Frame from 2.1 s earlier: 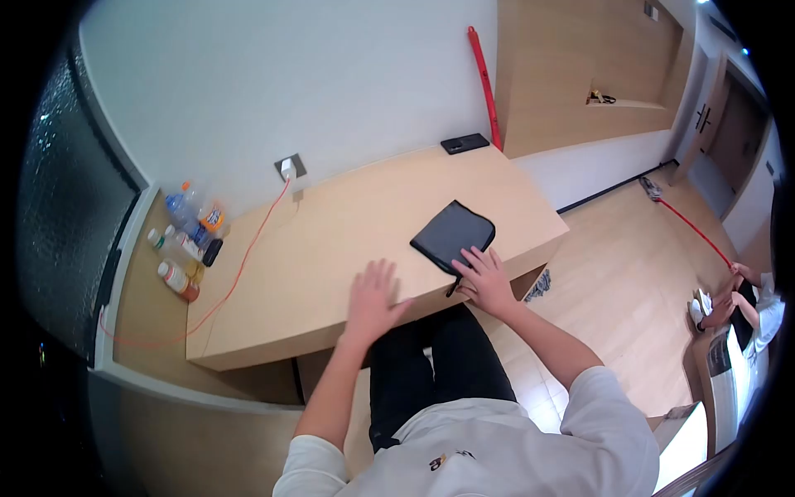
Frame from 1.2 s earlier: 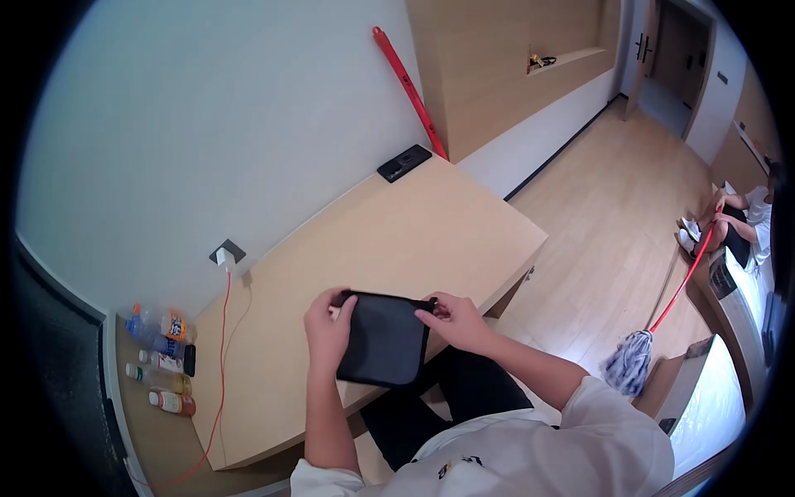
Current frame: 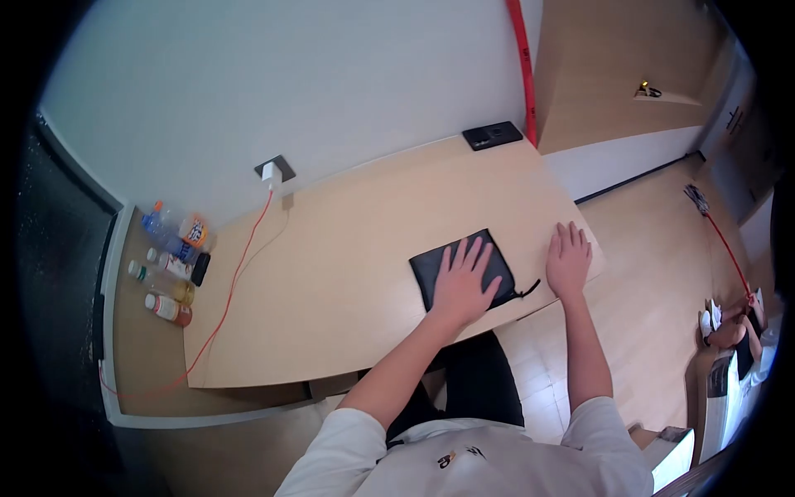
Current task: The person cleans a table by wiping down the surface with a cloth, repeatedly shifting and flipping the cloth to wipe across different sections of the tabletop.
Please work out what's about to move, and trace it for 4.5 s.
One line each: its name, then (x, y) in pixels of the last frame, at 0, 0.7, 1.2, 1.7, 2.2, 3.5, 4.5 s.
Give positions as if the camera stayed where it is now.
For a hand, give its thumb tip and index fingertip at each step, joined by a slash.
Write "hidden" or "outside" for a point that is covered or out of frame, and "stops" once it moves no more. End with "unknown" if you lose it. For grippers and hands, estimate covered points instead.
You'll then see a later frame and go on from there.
dark gray cloth with black trim: (462, 273) (359, 287) (402, 253) (277, 278) (433, 168) hidden (416, 206)
left hand: (496, 279)/(486, 244) (395, 290)/(382, 257) (437, 255)/(425, 224) (301, 270)/(286, 244) (459, 172)/(452, 148) unknown

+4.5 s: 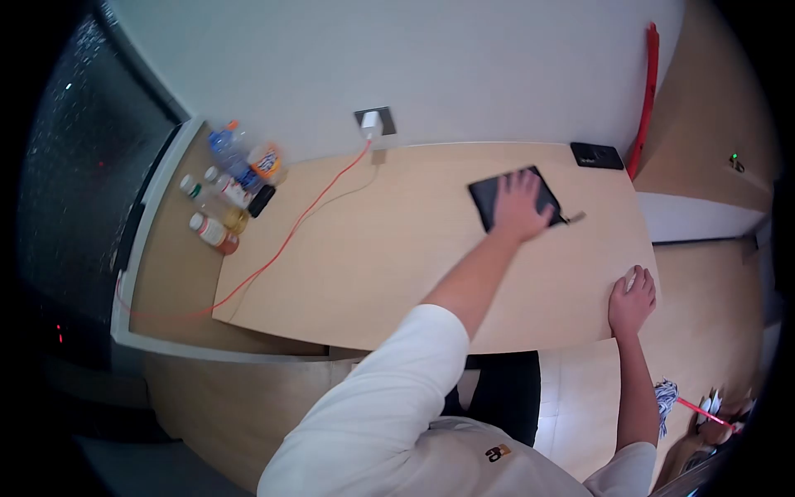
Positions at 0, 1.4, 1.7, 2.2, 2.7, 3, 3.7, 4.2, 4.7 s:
dark gray cloth with black trim: (515, 203) (514, 307) (498, 321) (484, 332) (524, 400) (596, 321) (608, 296) (633, 308) (634, 307)
left hand: (548, 208)/(532, 175) (518, 322)/(524, 287) (443, 360)/(446, 333) (420, 358)/(428, 346) (474, 371)/(475, 357) (536, 222)/(520, 185) (470, 258)/(456, 227) (465, 253)/(455, 227) (478, 270)/(480, 239)
right hand: (625, 281)/(639, 268) (616, 297)/(625, 284) (527, 354)/(541, 327) (505, 366)/(505, 353) (568, 389)/(569, 374) (630, 324)/(634, 312) (593, 284)/(603, 259) (625, 294)/(638, 273) (625, 293)/(637, 270)

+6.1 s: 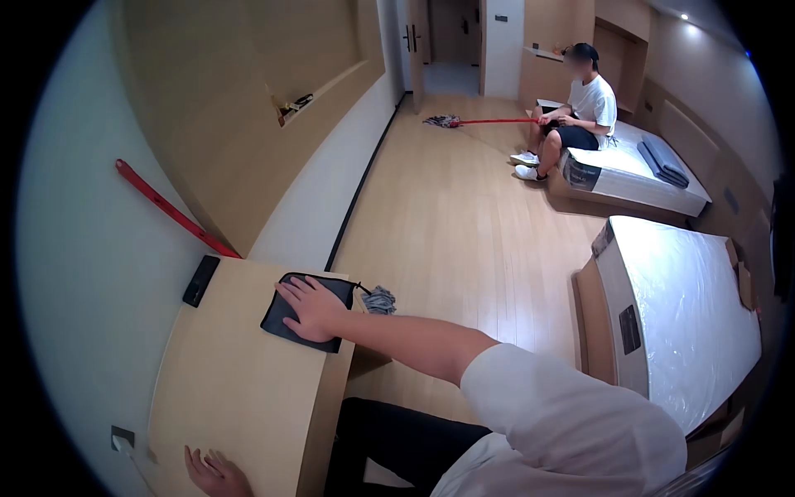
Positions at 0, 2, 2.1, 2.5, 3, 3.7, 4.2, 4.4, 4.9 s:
dark gray cloth with black trim: (308, 312) hidden (252, 286) (286, 291) (326, 299) (327, 301) (326, 301) (326, 301) (314, 299)

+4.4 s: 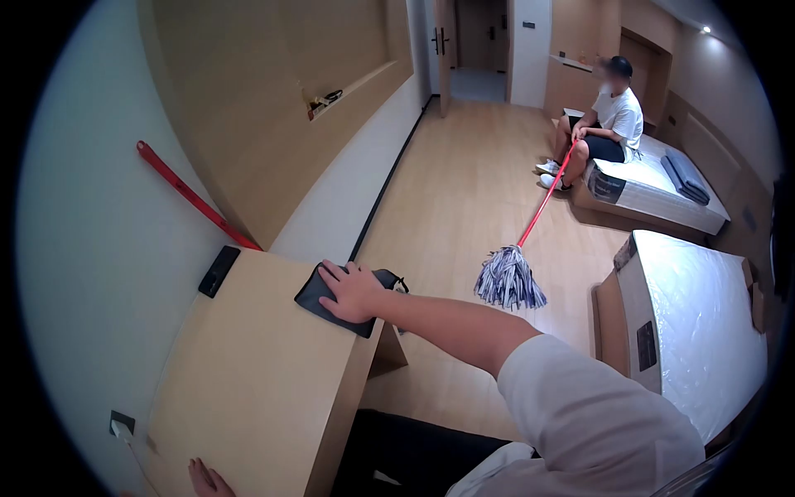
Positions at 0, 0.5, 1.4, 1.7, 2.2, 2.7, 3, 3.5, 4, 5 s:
dark gray cloth with black trim: (345, 297) (333, 294) (310, 284) (347, 294) (274, 273) (304, 262) (360, 264) (299, 279) (239, 328) (305, 335)
right hand: (325, 300)/(326, 267) (311, 300)/(310, 268) (289, 293)/(287, 264) (333, 301)/(325, 269) (261, 275)/(258, 251) (291, 266)/(283, 249) (357, 266)/(343, 252) (285, 284)/(273, 274) (219, 344)/(211, 319) (277, 355)/(271, 314)

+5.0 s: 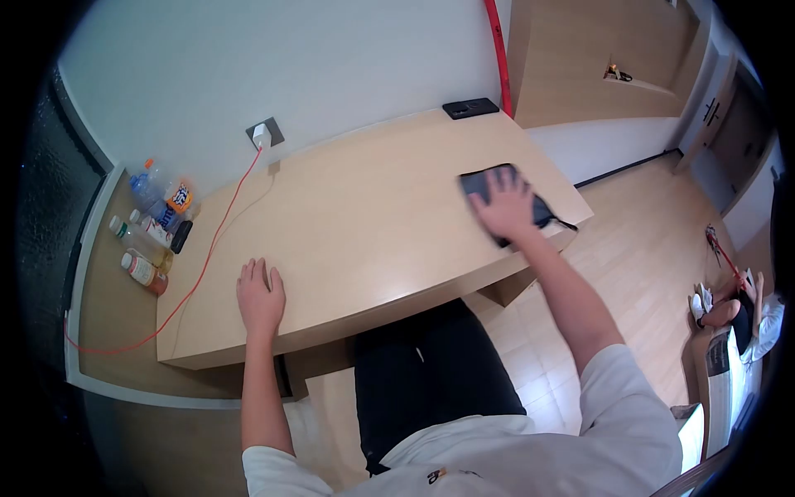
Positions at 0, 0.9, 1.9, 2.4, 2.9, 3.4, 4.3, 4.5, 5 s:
dark gray cloth with black trim: (504, 204) (311, 289) (403, 234) (442, 173) (391, 142) (254, 230) (402, 135) (412, 150) (497, 206)
left hand: (273, 273)/(259, 260) (285, 295)/(275, 272) (267, 233)/(267, 236) (237, 296)/(227, 279) stops
right hand: (474, 196)/(493, 169) (338, 325)/(324, 304) (435, 207)/(436, 182) (434, 172)/(427, 147) (375, 142)/(388, 126) (235, 245)/(234, 223) (380, 138)/(394, 120) (391, 155)/(397, 134) (488, 216)/(479, 187)

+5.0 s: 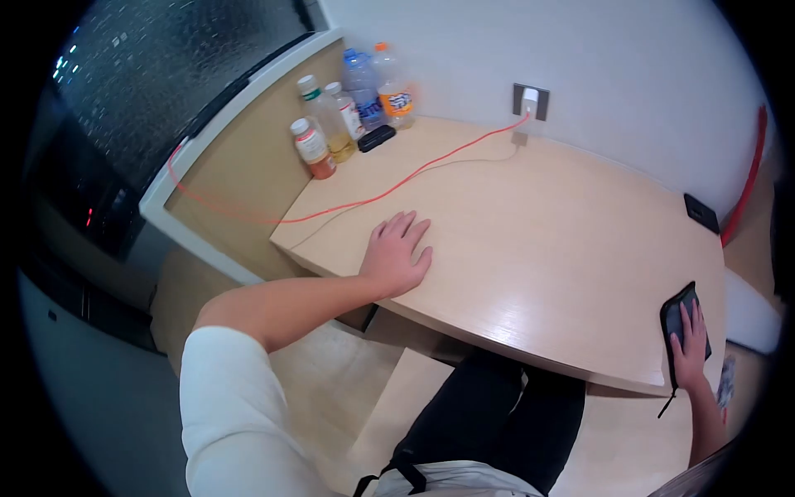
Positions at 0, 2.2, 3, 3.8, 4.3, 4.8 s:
dark gray cloth with black trim: (684, 333) (704, 350) (703, 355) hidden hidden (704, 356)
left hand: (426, 252)/(425, 222) (430, 251)/(427, 225) (543, 191)/(530, 181) unknown
right hand: (674, 335)/(684, 304) (698, 337)/(711, 325) (699, 341)/(712, 327) unknown

